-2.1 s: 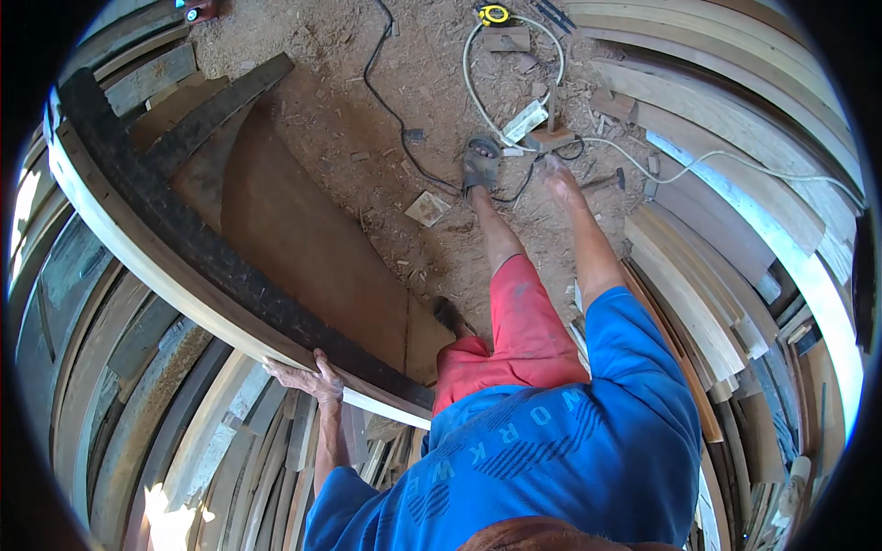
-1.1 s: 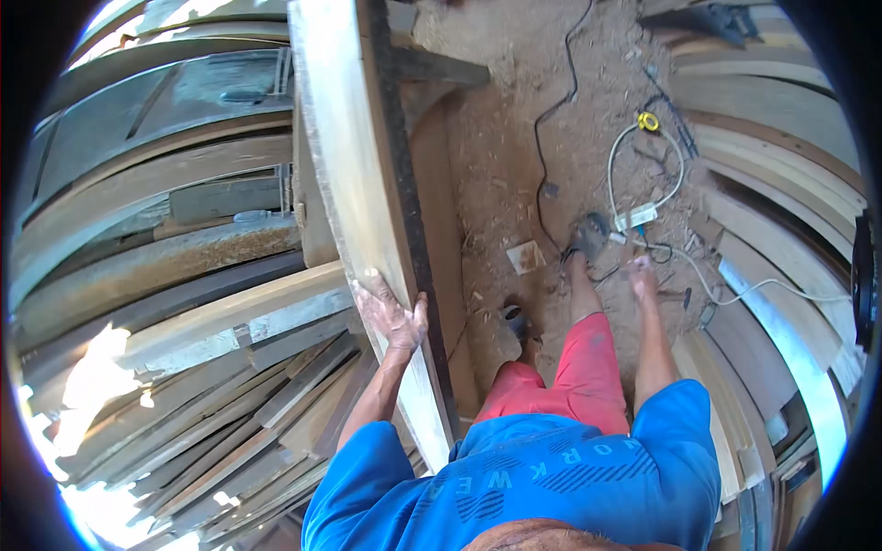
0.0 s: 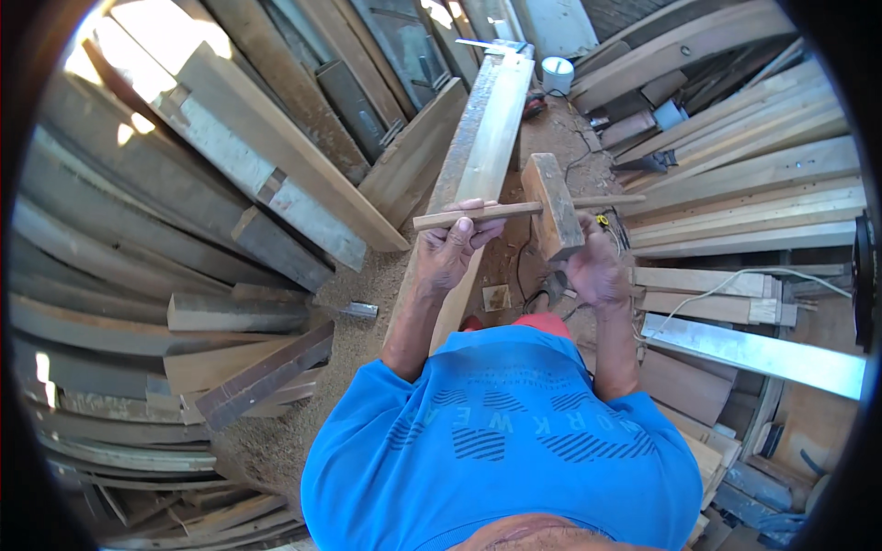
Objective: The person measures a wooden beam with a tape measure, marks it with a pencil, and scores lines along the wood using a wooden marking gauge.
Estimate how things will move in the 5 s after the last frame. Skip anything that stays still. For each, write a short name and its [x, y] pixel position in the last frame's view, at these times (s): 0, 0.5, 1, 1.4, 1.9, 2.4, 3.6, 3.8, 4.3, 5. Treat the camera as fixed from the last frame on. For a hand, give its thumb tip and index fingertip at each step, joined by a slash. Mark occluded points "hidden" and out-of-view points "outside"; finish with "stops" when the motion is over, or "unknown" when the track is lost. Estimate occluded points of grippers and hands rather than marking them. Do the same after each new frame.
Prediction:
wooden marking gauge: [551, 207] [512, 252] [500, 293] [502, 371] [467, 486] outside outside outside outside outside
left hand: [462, 220]/[478, 201] [430, 249]/[426, 220] [417, 304]/[408, 297] [424, 399]/[408, 387] [403, 518]/[367, 501] outside outside outside outside outside
right hand: [604, 233]/[579, 214] [617, 255]/[590, 253] [586, 264]/[569, 279] [574, 311]/[556, 328] [557, 417]/[524, 412] [479, 507]/[459, 506] outside outside [435, 543]/[419, 538] [429, 528]/[419, 526]

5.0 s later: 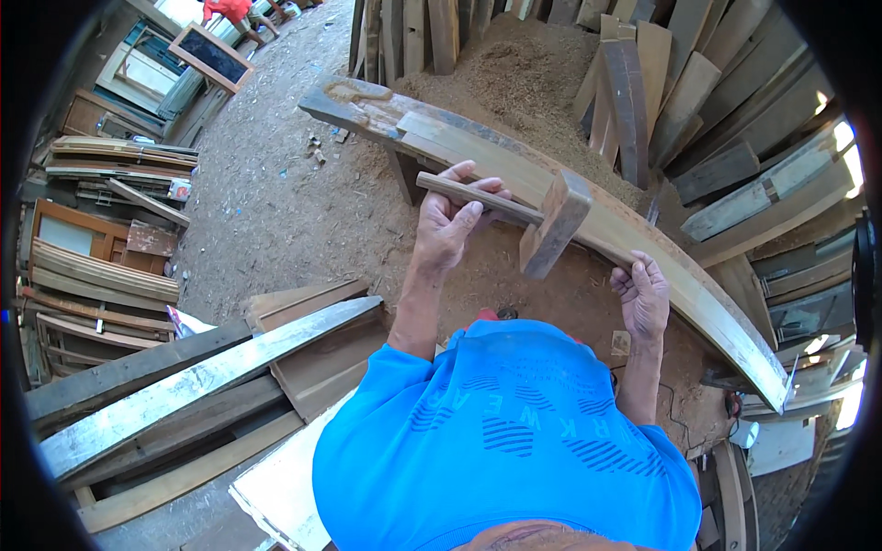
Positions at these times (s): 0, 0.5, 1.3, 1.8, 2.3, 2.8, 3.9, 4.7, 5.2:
wooden marking gauge: [554, 225] [559, 229] [549, 234] [521, 227] [459, 284] [455, 273] [465, 241] [485, 252] [482, 243]
left hand: [478, 207]/[469, 167] [481, 199]/[484, 175] [474, 192]/[473, 159] [510, 270]/[519, 191] [434, 271]/[470, 239] [438, 243]/[474, 212] [458, 211]/[491, 201] [478, 210]/[494, 204] [475, 214]/[484, 198]
right hand: [640, 266]/[633, 253] [641, 265]/[630, 264] [618, 288]/[614, 276] [551, 312]/[542, 306] [586, 255]/[566, 235] [569, 294]/[564, 277] [571, 290]/[565, 276] [567, 297]/[563, 286] [574, 285]/[563, 282]

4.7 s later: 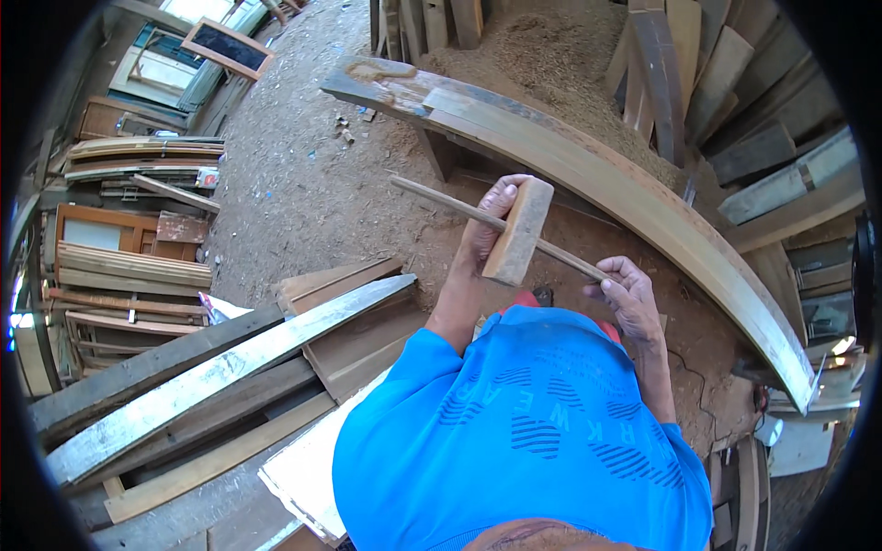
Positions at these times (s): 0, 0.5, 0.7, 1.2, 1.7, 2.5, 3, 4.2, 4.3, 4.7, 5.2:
wooden marking gauge: [518, 231] [515, 222] [523, 212] [537, 214] [534, 220] [546, 218] [550, 222] [564, 230] [565, 230] [585, 239] [640, 243]
left hand: [510, 188]/[527, 181] [507, 191]/[517, 174] [513, 192]/[522, 180] [519, 193]/[530, 184] [507, 195]/[506, 177] [522, 210]/[520, 180] [528, 210]/[522, 181] [544, 229]/[535, 175] [546, 221]/[537, 173] [571, 249]/[573, 169] [640, 266]/[652, 200]
right hand: [604, 282]/[599, 269] [611, 269]/[600, 264] [620, 266]/[605, 267] [625, 267]/[609, 268] [624, 260]/[606, 269] [631, 259]/[616, 277] [622, 261]/[608, 278] [618, 274]/[604, 301] [615, 277]/[599, 302] [611, 288]/[591, 310] [640, 309]/[610, 314]

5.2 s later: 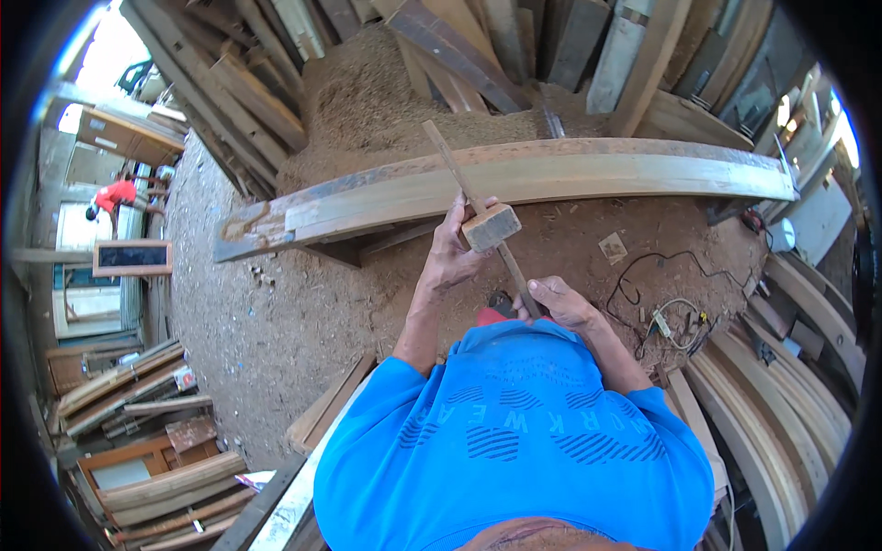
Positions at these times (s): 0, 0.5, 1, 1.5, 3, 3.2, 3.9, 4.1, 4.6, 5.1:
wooden marking gauge: [491, 227] [608, 239] [654, 196] [670, 164] [688, 196] [683, 169] [716, 156] [728, 163] [753, 158] [745, 153]
left hand: [501, 247]/[472, 185] [600, 250]/[607, 201] [642, 163]/[663, 190] [662, 149]/[669, 166] [691, 183]/[690, 195] [685, 155]/[686, 168] [716, 141]/[717, 153] [726, 150]/[728, 159] [750, 143]/[747, 151] [741, 137]/[739, 144]
right hand: [534, 278]/[517, 300] [652, 226]/[610, 210] [709, 229]/[697, 223] [703, 224]/[696, 224] [697, 244]/[689, 246] [696, 220]/[690, 221] [775, 193]/[772, 193] [789, 183]/[788, 185] [782, 178]/[780, 180] [805, 182]/[805, 193]

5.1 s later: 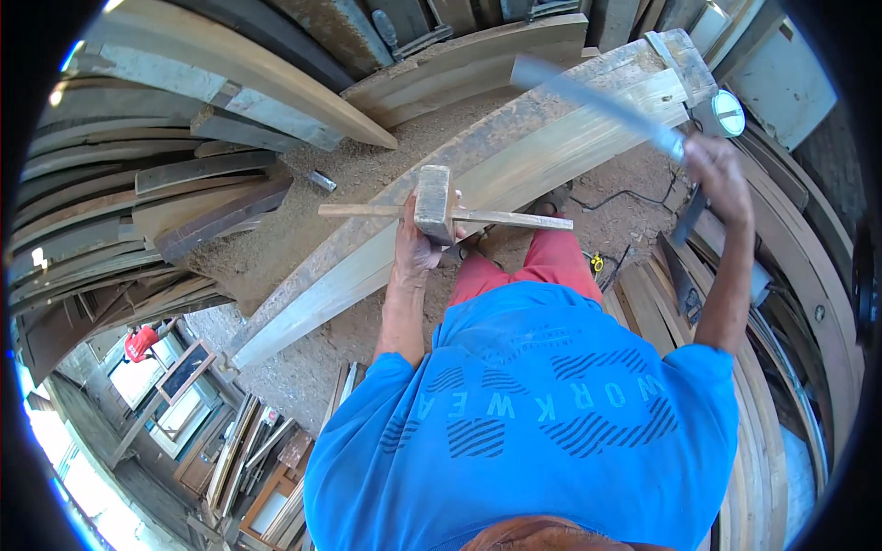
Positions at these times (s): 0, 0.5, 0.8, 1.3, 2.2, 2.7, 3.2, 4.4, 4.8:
wooden marking gauge: [434, 207] [379, 248] [374, 253] [376, 251] [419, 213] [359, 278] [310, 399] [281, 432] [273, 438]
metal try square with black handle: [637, 121] [506, 254] [497, 255] [501, 256] [642, 267] [564, 298] hidden hidden hidden
left hand: [403, 196]/[431, 180] [351, 244]/[374, 223] [346, 249]/[371, 230] [348, 246]/[374, 230] [394, 204]/[421, 187] [334, 284]/[349, 251] [307, 408]/[301, 392] [268, 442]/[267, 437] [266, 451]/[263, 447]
right hand: [682, 143]/[689, 162] [558, 243]/[587, 259] [547, 245]/[577, 255] [550, 247]/[578, 261] [630, 277]/[626, 276] [450, 244]/[435, 245] [283, 366]/[288, 367] [271, 431]/[280, 428] [270, 431]/[273, 422]

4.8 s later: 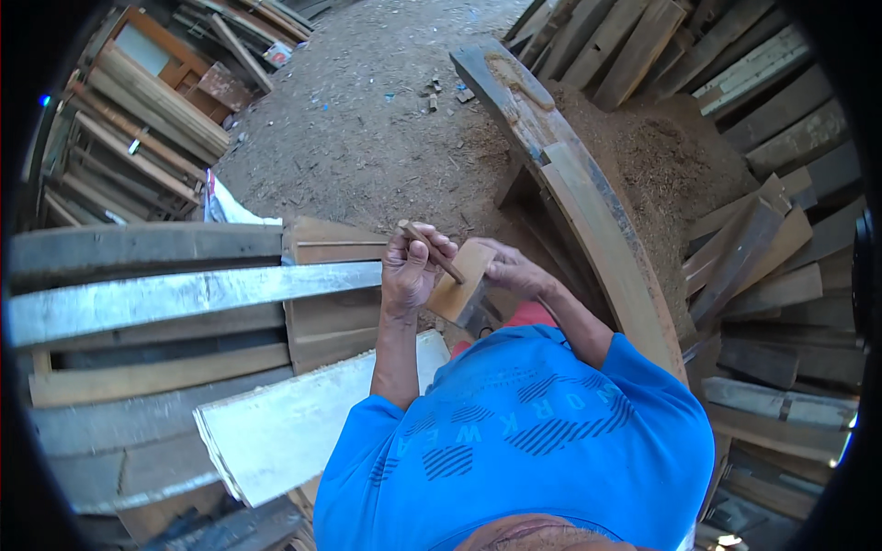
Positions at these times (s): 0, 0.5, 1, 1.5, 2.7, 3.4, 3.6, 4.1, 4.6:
wooden marking gauge: [462, 281] [462, 186] [519, 149] [576, 192] [536, 211] [529, 203] [534, 199] [527, 203] [526, 192]
left hand: [422, 246]/[431, 231] [420, 174]/[425, 167] [496, 113]/[503, 109] [557, 150]/[587, 141] [536, 159]/[575, 165] [528, 161]/[570, 165] [530, 164]/[564, 164] [526, 167]/[562, 166] [540, 157]/[560, 166]
right hand: [483, 273]/[468, 247] [464, 190]/[462, 189] [529, 158]/[522, 165] [577, 185]/[582, 191] [549, 195]/[543, 225] [540, 190]/[535, 211] [543, 186]/[538, 206] [537, 187]/[532, 212] [536, 181]/[531, 200]

